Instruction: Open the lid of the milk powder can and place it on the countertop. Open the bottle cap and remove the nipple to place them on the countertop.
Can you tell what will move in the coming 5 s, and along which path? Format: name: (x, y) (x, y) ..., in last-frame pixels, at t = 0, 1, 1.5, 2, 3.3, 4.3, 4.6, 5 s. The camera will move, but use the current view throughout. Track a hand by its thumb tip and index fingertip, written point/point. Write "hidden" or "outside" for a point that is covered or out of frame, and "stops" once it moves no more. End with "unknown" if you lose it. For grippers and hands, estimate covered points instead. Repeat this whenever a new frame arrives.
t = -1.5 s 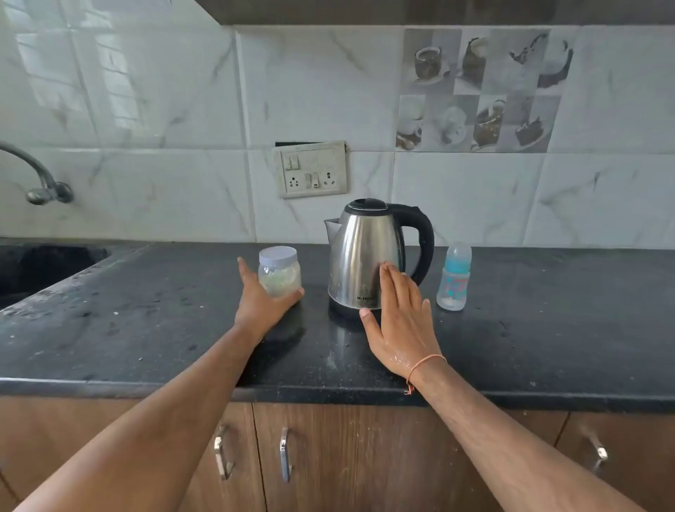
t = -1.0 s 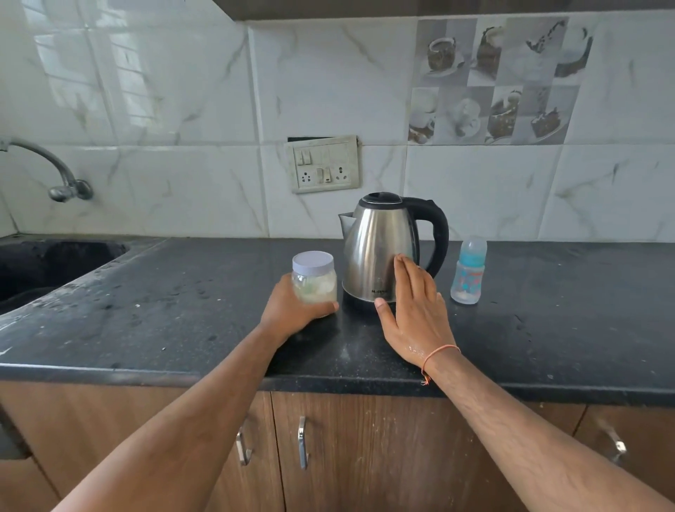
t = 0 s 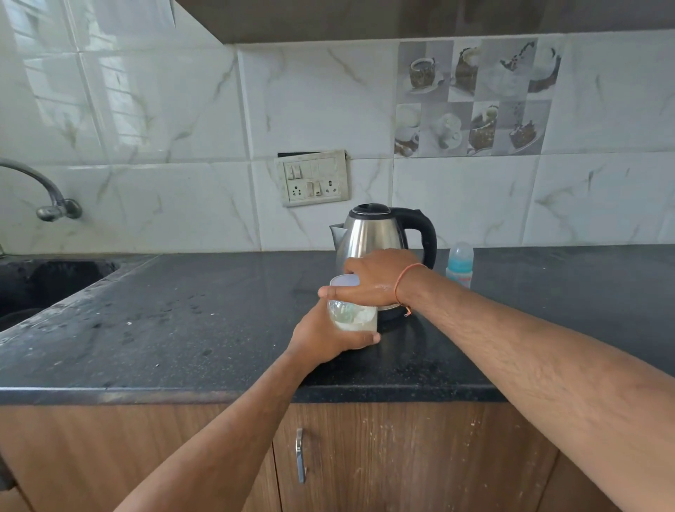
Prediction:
lavender round jar lid: (346, 282) (352, 287) (352, 289) (355, 289) (358, 276) (499, 328) (508, 313) (509, 309)
left hand: (381, 338)/(355, 296) (386, 349)/(354, 301) (387, 348)/(354, 301) (386, 347)/(353, 302) (387, 348)/(353, 305) (388, 351)/(366, 309) stops
right hand: (323, 290)/(354, 283) (335, 306)/(329, 259) (337, 303)/(335, 267) (350, 305)/(318, 257) (361, 299)/(334, 269) (484, 339)/(492, 318) (493, 322)/(506, 308) (494, 316)/(510, 297)

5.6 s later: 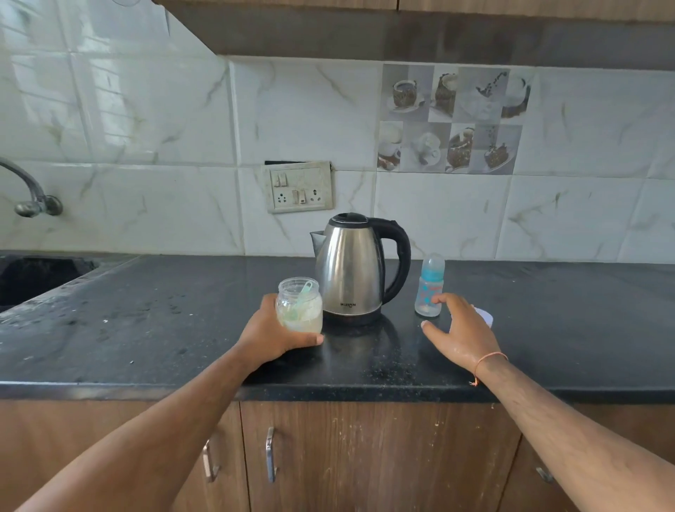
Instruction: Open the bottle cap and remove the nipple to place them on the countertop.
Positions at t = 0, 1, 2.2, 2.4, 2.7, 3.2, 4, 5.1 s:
clear jar of milk powder: (301, 308) (268, 293) stops
patterned baby bottle: (428, 298) (422, 296) (356, 331) (355, 332) (355, 331) (355, 331) (355, 330) (353, 325)
clear bottle cap: (433, 265) (428, 266) (359, 289) (359, 288) (358, 288) (359, 287) (428, 290) (426, 300)
bottle nipple with teal ring: (432, 273) (427, 276) (358, 304) (358, 304) (356, 306) (356, 304) (361, 301) (357, 297)
small mint-green measuring spoon: (304, 291) (273, 276) stops
left hand: (325, 341)/(293, 301) (290, 317)/(254, 289) (369, 334)/(356, 318) (369, 344)/(360, 322) stops
right hand: (424, 321)/(433, 300) (412, 293)/(433, 292) (346, 350)/(358, 306) (353, 326)/(360, 288) (352, 297)/(360, 283) (359, 296)/(362, 276) (420, 302)/(430, 281) (356, 302)/(363, 288)

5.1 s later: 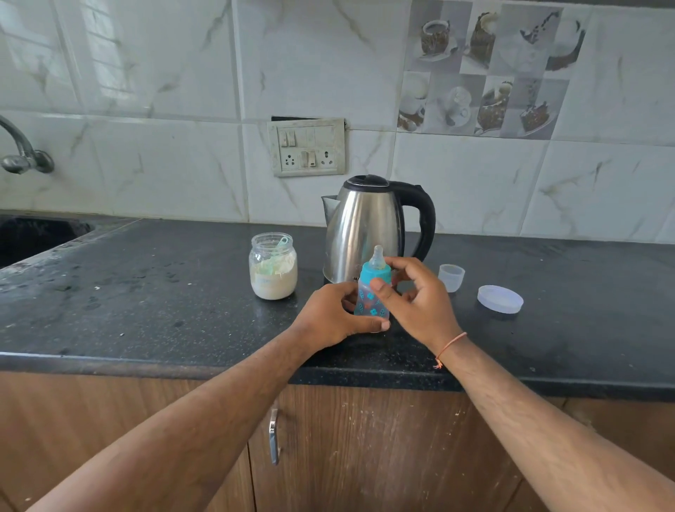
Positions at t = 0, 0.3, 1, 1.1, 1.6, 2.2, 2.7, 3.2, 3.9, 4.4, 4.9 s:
bottle nipple with teal ring: (376, 271) (376, 269) (379, 273) (378, 271) (378, 273) (379, 271) (378, 272) (378, 270) (379, 270) (379, 270) (399, 254)
right hand: (375, 278)/(381, 262) (368, 275)/(384, 250) (368, 279)/(385, 253) (372, 279)/(383, 255) (386, 276)/(389, 253) (374, 278)/(388, 247) (381, 280)/(389, 244) (376, 278)/(388, 246) (385, 278)/(388, 248) (381, 277)/(387, 247) (398, 266)/(404, 247)

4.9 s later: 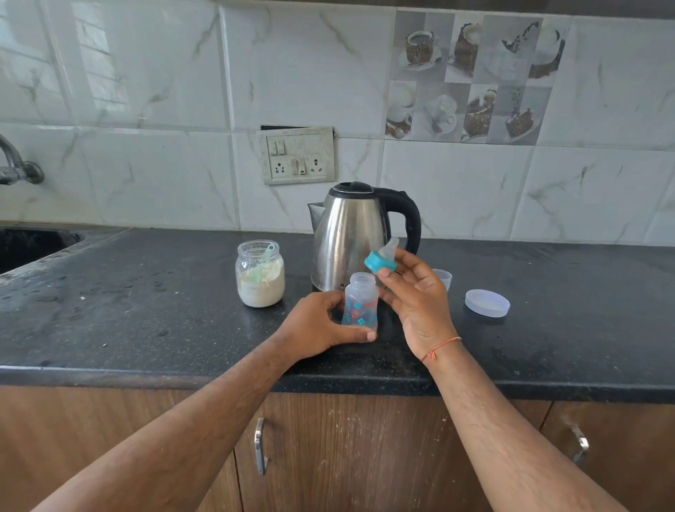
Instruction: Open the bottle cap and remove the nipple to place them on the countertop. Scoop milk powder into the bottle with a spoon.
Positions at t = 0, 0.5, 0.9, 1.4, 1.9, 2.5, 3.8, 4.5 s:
clear jar of milk powder: (259, 276) (259, 276) (259, 276) (259, 276) (259, 276) (259, 276) (259, 276) (285, 284)
bottle nipple with teal ring: (382, 260) (431, 266) (457, 249) (442, 256) (436, 270) stops
small mint-green measuring spoon: (267, 253) (267, 253) (267, 253) (267, 253) (267, 253) (267, 253) (267, 253) (295, 274)
left hand: (373, 337)/(363, 306) (372, 336)/(362, 307) (372, 336)/(362, 308) (374, 336)/(360, 305) (374, 336)/(362, 306) (374, 337)/(360, 306) (281, 283)/(224, 236) (306, 317)/(279, 272)
right hand: (382, 271)/(388, 253) (425, 283)/(432, 247) (452, 260)/(457, 231) (431, 260)/(445, 240) (426, 278)/(436, 254) (428, 288)/(439, 256) (345, 334)/(355, 295) (347, 319)/(366, 271)

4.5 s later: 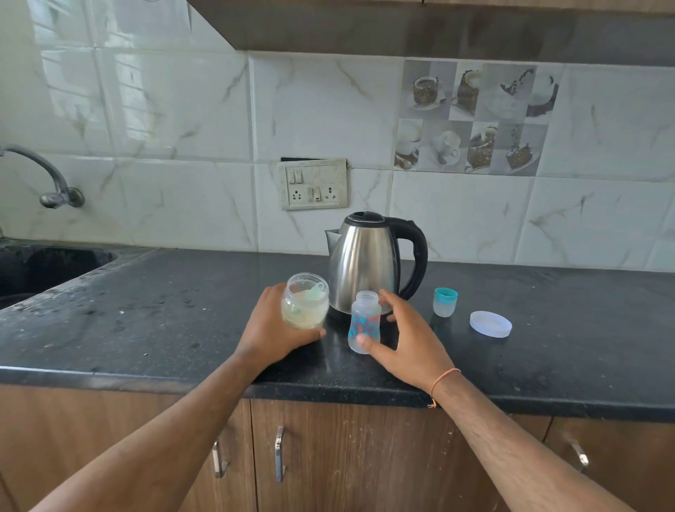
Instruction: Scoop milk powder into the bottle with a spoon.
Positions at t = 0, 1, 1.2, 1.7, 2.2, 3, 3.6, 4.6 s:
patterned baby bottle: (365, 324) hidden hidden (342, 336) stops
small mint-green measuring spoon: (313, 293) (322, 320) (324, 326) (317, 297) (321, 295) (321, 311) (322, 308) (319, 292)
left hand: (323, 333)/(299, 292) (329, 336)/(308, 286) (330, 337)/(309, 285) (325, 343)/(310, 288) (323, 341)/(311, 286) stops
right hand: (361, 336)/(377, 292) (320, 330)/(317, 308) (316, 329)/(316, 316) (328, 297)/(335, 306) (333, 297)/(343, 310) (324, 300)/(324, 305) (328, 292)/(327, 298) (336, 277)/(335, 290)

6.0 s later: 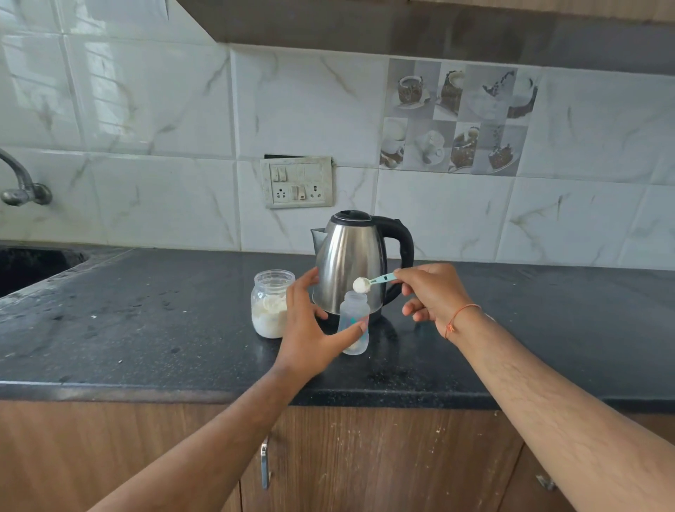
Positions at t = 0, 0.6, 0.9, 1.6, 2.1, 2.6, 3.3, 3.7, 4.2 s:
small mint-green measuring spoon: (376, 281) (371, 286) (367, 287) (358, 294) (358, 294) (369, 280) (312, 256) (285, 292) (282, 297)
left hand: (365, 326)/(318, 270) (365, 345)/(350, 320) (367, 345)/(352, 322) (366, 343)/(350, 322) (367, 343)/(349, 322) (367, 336)/(340, 305) (297, 323)/(264, 292) (298, 336)/(275, 287) (298, 334)/(274, 283)
right hand: (397, 273)/(393, 282) (395, 273)/(387, 283) (384, 269)/(378, 282) (367, 285)/(365, 290) (369, 282)/(367, 289) (391, 274)/(389, 283) (333, 243)/(330, 256) (289, 280)/(290, 285) (286, 287)/(286, 294)

